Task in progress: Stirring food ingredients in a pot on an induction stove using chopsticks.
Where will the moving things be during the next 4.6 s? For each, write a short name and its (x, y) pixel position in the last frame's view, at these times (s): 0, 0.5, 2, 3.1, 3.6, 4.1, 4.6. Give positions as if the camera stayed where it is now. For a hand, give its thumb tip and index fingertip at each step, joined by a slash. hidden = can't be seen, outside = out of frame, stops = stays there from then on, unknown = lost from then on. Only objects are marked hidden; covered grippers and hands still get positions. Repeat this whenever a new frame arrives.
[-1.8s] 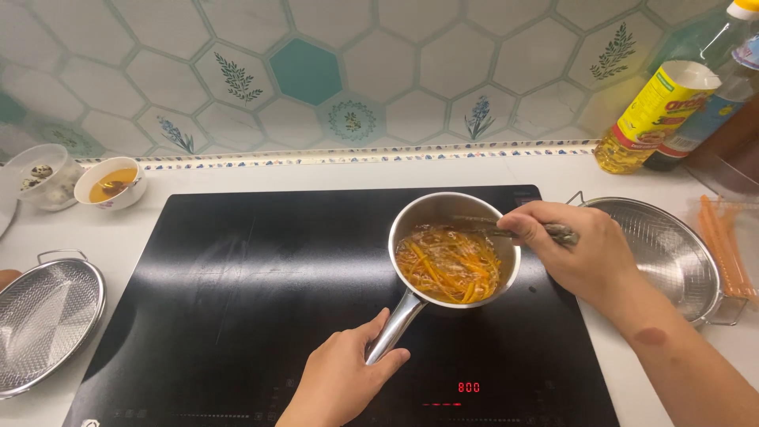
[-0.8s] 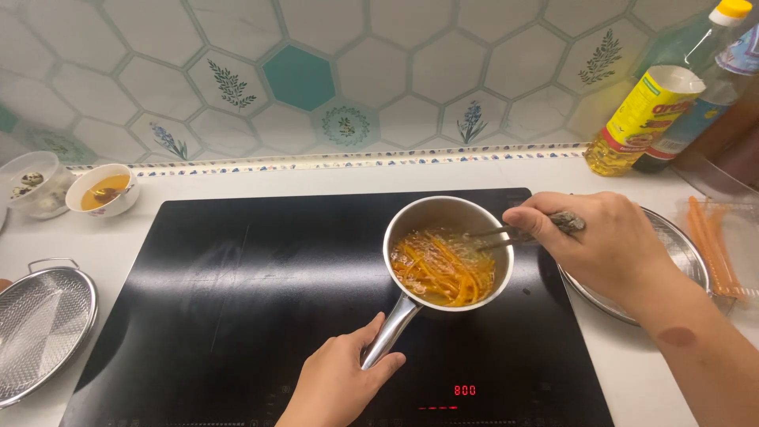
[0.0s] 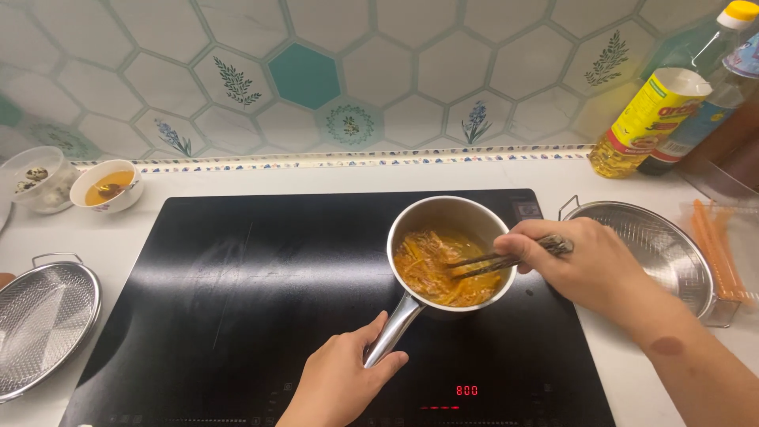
pair of dark wooden chopsticks: (510, 257) (504, 273) (500, 235) (508, 257) (510, 250) (514, 268) (522, 256)
right hand: (504, 241)/(504, 244) (500, 260)/(499, 262) (495, 235)/(490, 228) (507, 232)/(501, 244) (519, 225)/(513, 234) (524, 241)/(517, 258) (532, 231)/(523, 238)

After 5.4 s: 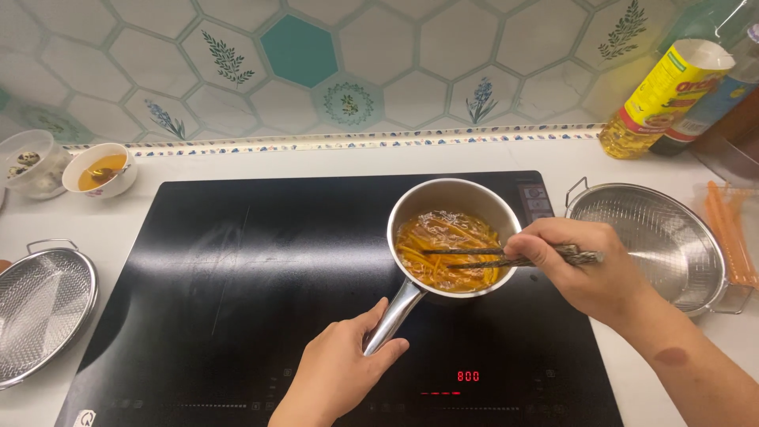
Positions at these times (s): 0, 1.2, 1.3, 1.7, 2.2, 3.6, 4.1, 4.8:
pair of dark wooden chopsticks: (515, 257) (519, 245) (537, 235) (523, 252) (512, 220) (578, 206) (567, 218) (506, 261)
right hand: (520, 243)/(515, 247) (506, 217)/(512, 229) (531, 201)/(531, 223) (526, 231)/(526, 241) (511, 214)/(508, 209) (601, 173)/(577, 193) (587, 184)/(564, 209) (489, 257)/(499, 264)

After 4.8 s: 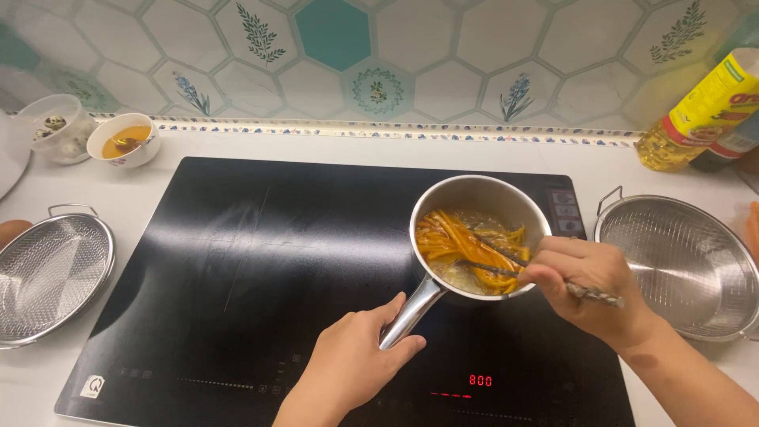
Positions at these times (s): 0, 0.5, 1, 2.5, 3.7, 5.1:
pair of dark wooden chopsticks: (543, 275) (578, 229) (588, 213) (580, 287) (583, 272) (585, 264)
right hand: (525, 269)/(533, 277) (638, 172)/(598, 218) (606, 183)/(585, 209) (583, 281)/(579, 285) (581, 250)/(577, 266) (572, 238)/(577, 255)

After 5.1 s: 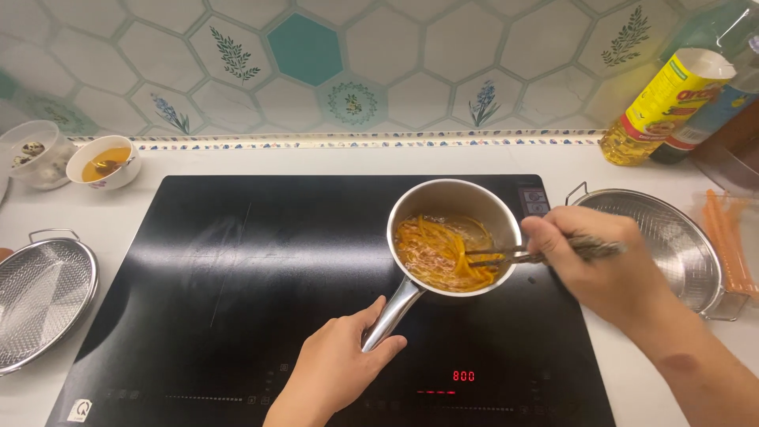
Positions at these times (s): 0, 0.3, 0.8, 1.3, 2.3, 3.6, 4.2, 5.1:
pair of dark wooden chopsticks: (543, 253) (533, 249) (547, 246) (545, 235) (518, 259) (503, 243) (546, 240) (523, 239)
right hand: (530, 229)/(537, 245) (520, 222)/(533, 236) (541, 215)/(538, 237) (542, 211)/(538, 218) (515, 248)/(515, 250) (496, 244)/(499, 238) (537, 202)/(542, 228) (526, 217)/(526, 231)

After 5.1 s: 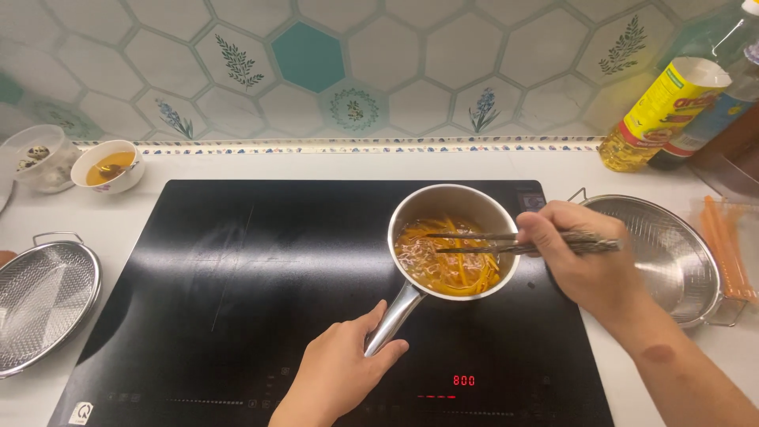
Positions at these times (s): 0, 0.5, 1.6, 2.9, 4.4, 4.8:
pair of dark wooden chopsticks: (523, 243) (506, 252) (558, 246) (549, 249) (541, 246) (548, 253)
right hand: (526, 222)/(526, 235) (514, 228)/(508, 246) (577, 214)/(557, 227) (555, 240)/(546, 241) (533, 227)/(531, 236) (531, 219)/(540, 244)

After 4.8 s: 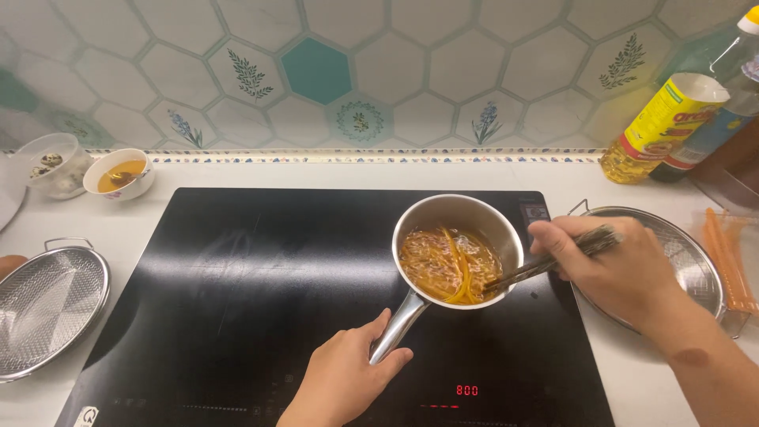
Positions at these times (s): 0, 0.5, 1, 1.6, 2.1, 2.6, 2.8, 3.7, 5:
pair of dark wooden chopsticks: (549, 261) (496, 240) (485, 245) (532, 275) (536, 277) (539, 280) (540, 277) (514, 278) (526, 260)
left hand: (405, 357)/(387, 309) (406, 356)/(385, 313) (406, 347)/(383, 312) (408, 254)/(401, 250) (412, 259)/(407, 252) (413, 262)/(409, 256) (415, 258)/(410, 253) (467, 426)/(444, 402) (471, 426)/(450, 410)
right hand: (533, 227)/(542, 252) (501, 226)/(493, 231) (497, 222)/(486, 238) (548, 265)/(531, 278) (552, 269)/(533, 280) (554, 272)/(535, 283) (549, 269)/(536, 281) (511, 264)/(510, 274) (522, 256)/(525, 248)

